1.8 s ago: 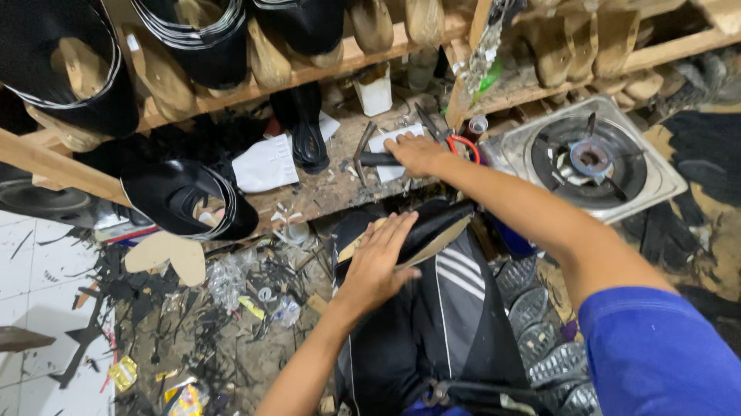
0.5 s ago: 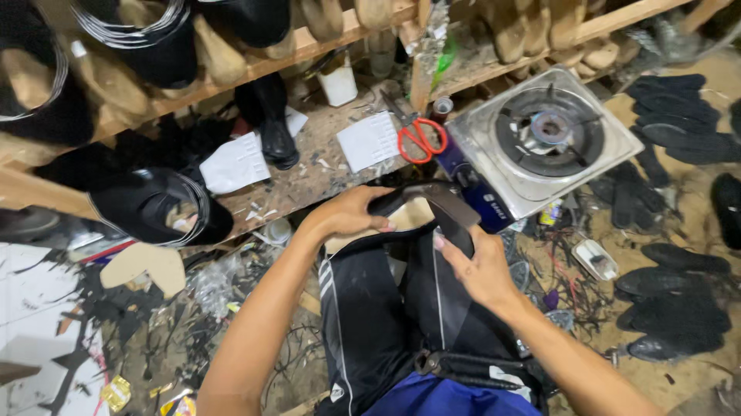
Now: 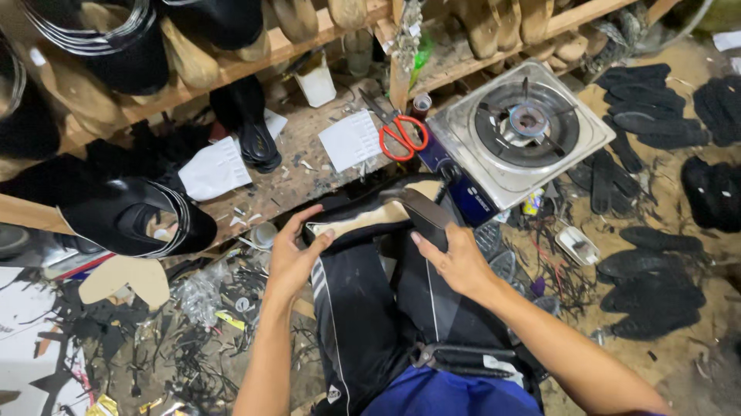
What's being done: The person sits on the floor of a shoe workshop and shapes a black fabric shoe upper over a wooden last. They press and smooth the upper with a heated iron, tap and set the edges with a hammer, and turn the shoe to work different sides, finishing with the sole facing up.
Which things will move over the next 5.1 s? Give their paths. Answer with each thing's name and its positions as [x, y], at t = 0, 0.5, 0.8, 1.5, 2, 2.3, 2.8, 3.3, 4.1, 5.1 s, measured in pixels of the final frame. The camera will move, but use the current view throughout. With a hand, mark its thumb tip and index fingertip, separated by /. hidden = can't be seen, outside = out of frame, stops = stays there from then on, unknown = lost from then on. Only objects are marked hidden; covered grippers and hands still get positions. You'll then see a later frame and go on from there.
black shoe upper on wooden last: [376, 213] [383, 210] [382, 211] [374, 223] [372, 238] [358, 234] [374, 236] [380, 233] [358, 235] [369, 286]
hammer with black handle: [423, 214] [405, 237] [396, 239] [367, 147] [347, 148] [355, 151] stops
left hand: [332, 233]/[322, 206] [336, 231]/[327, 206] [337, 233]/[328, 208] [338, 263]/[320, 236] [344, 289]/[323, 265] [339, 280]/[317, 256] [322, 235]/[335, 233] [322, 223]/[344, 225] [384, 262]/[319, 198] [363, 306]/[330, 256]
right hand: [418, 240]/[425, 220] [396, 261]/[400, 245] [385, 260]/[389, 245] [375, 168]/[383, 155] [361, 159]/[357, 140] [386, 209]/[361, 169] [410, 259]/[388, 209] [415, 253]/[401, 210] [396, 280]/[394, 221] [394, 322]/[399, 279]

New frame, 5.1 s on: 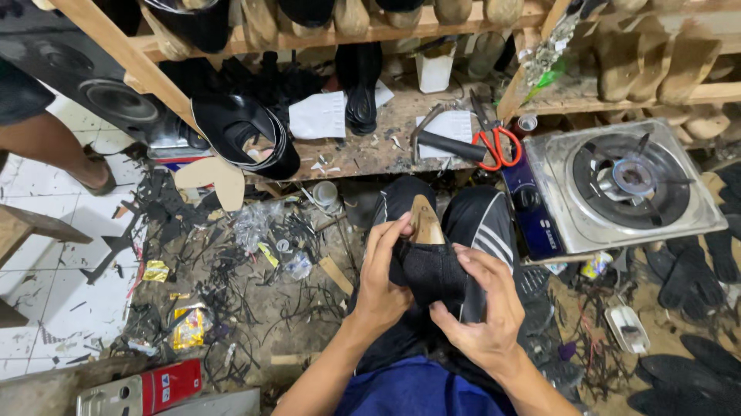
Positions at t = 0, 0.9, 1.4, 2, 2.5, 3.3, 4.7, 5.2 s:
black shoe upper on wooden last: [430, 257] [425, 224] [430, 251] [445, 236] [478, 258] [436, 251] [679, 163] [585, 219]
left hand: [412, 274]/[407, 215] [371, 206]/[445, 193] [362, 181]/[410, 167] [406, 206]/[403, 181] [430, 279]/[445, 252] [438, 174]/[446, 205] [440, 213]/[452, 210] [470, 211]/[477, 197]
right hand: [438, 298]/[464, 258] [438, 307]/[462, 262] [479, 302]/[465, 271] [537, 256]/[493, 244] [479, 265]/[514, 209] [448, 273]/[459, 230] [657, 212]/[725, 178] [618, 226]/[558, 212]

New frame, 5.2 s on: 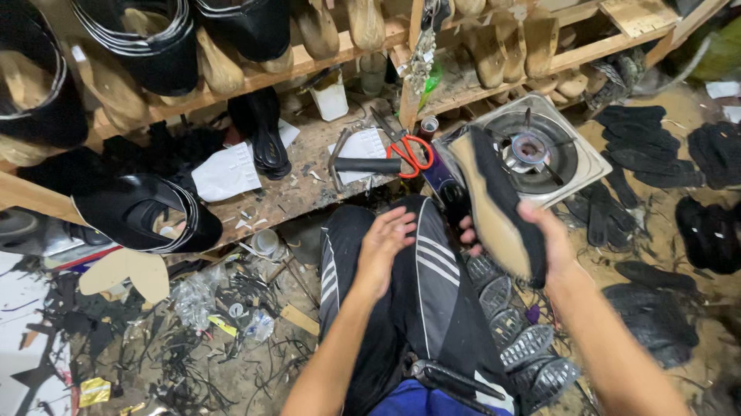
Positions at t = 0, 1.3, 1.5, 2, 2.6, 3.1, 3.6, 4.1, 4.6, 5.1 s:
black shoe upper on wooden last: [498, 206] [421, 243] [414, 246] [415, 260] [397, 283] stops
dark metal lasting pliers: [456, 382] [483, 224] [475, 212] [493, 231] [447, 289] [433, 267] [431, 256] [431, 252] [429, 250] [426, 245]
left hand: [400, 226]/[403, 210] [440, 236]/[438, 206] [441, 235]/[437, 204] [419, 216]/[431, 193] [389, 210]/[401, 230] [391, 206]/[402, 230] [397, 204]/[409, 227] [395, 200]/[407, 222] [395, 199]/[407, 220] [393, 196]/[405, 215]
right hand: [525, 206]/[475, 204] [461, 239]/[474, 231] [454, 227]/[467, 218] [491, 248]/[493, 236] [444, 314]/[434, 310] [432, 280]/[436, 275] [432, 275]/[442, 269] [436, 263]/[441, 249] [449, 256]/[450, 249] [449, 256]/[443, 247]

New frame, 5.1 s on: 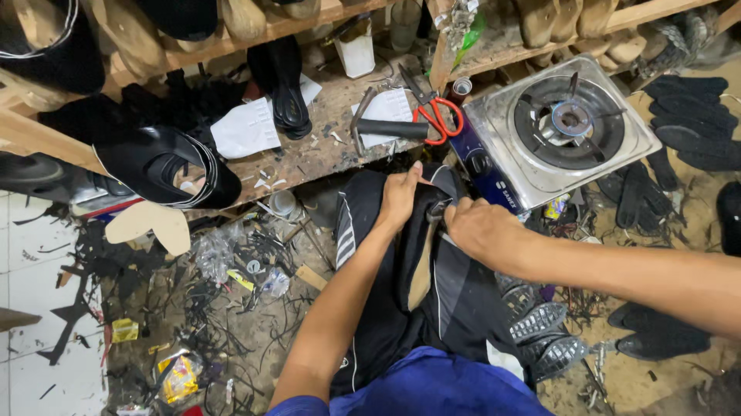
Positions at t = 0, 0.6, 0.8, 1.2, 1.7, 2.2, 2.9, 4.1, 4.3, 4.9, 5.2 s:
hammer with black handle: [388, 128] [388, 128] [388, 128] [388, 128] [388, 128] [388, 128] [377, 127] [483, 254] [468, 240] [444, 261] [455, 265]
dark metal lasting pliers: [449, 217] [450, 216] [456, 218] [458, 219] [463, 223] [448, 322] [453, 358] stops
right hand: [473, 230]/[467, 220] [471, 232]/[467, 220] [469, 233]/[471, 220] [461, 241]/[475, 230] [458, 235]/[472, 241] [453, 329]/[447, 321] [398, 149]/[387, 122] [447, 256]/[458, 241] [455, 250]/[464, 242] [452, 271]/[460, 251] [447, 268]/[458, 250]

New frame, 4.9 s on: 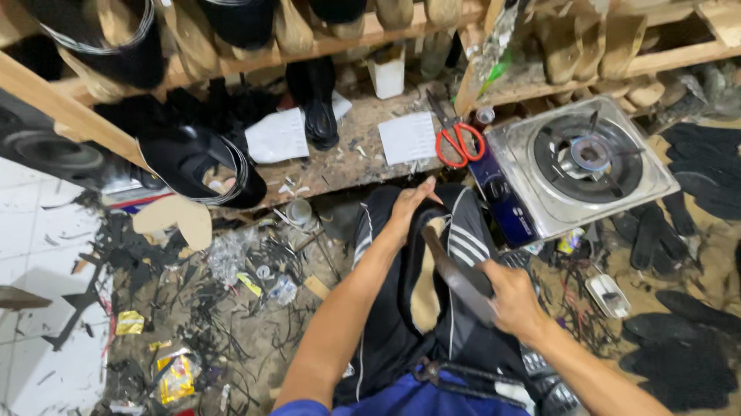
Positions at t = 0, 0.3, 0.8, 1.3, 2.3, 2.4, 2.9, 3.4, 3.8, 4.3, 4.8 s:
black shoe upper on wooden last: [425, 270] [423, 270] [419, 269] [410, 271] [418, 272] [409, 278] [387, 232] [390, 247] [383, 249] [366, 251] [362, 251]
hammer with black handle: [459, 277] [470, 283] [463, 202] [387, 144] [398, 149] stops
dark metal lasting pliers: [465, 380] [465, 380] [465, 380] [465, 380] [465, 380] [465, 380] [465, 380] [450, 340] [419, 271] [398, 211] [386, 154]
left hand: [430, 179]/[440, 205] [431, 178]/[440, 203] [411, 179]/[429, 199] [428, 275]/[398, 209] [419, 324]/[411, 218] [359, 220]/[406, 231] [329, 169]/[358, 187] [330, 186]/[356, 206] [335, 194]/[365, 219] [295, 203]/[310, 214] [288, 210]/[308, 222]
right hand: [466, 289]/[475, 270] [461, 286]/[474, 268] [450, 226]/[456, 208] [386, 153]/[392, 135] [429, 311]/[431, 246] [425, 313]/[430, 253] [439, 339]/[457, 328] [436, 355]/[444, 350] [415, 293]/[416, 293] [392, 228]/[398, 218] [365, 144]/[364, 149]

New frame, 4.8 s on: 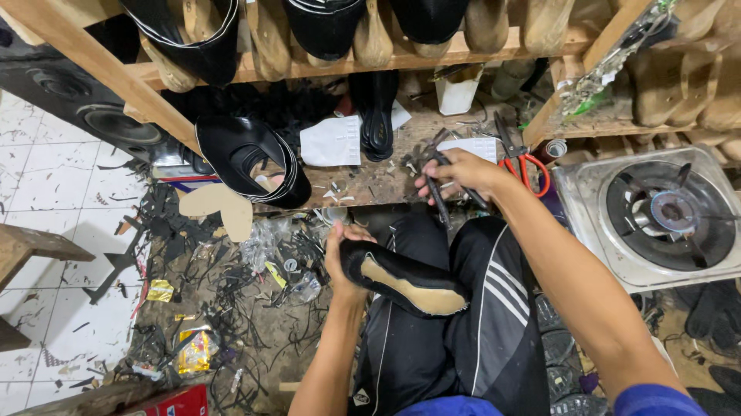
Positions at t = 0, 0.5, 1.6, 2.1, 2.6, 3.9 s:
black shoe upper on wooden last: [403, 280] [425, 286] [434, 301] [433, 301] [432, 303] [443, 312]
dark metal lasting pliers: [445, 181] [471, 265] [486, 359] [456, 329] [453, 327] [462, 335]
left hand: [333, 224]/[352, 239] [374, 222]/[395, 246] [388, 238]/[413, 270] [381, 241]/[403, 269] [382, 239]/[404, 269] [400, 248]/[422, 276]
right hand: [424, 167]/[420, 170] [433, 297]/[465, 275] [466, 356]/[460, 357] [448, 350]/[462, 345] [455, 353]/[471, 338] [468, 364]/[482, 349]

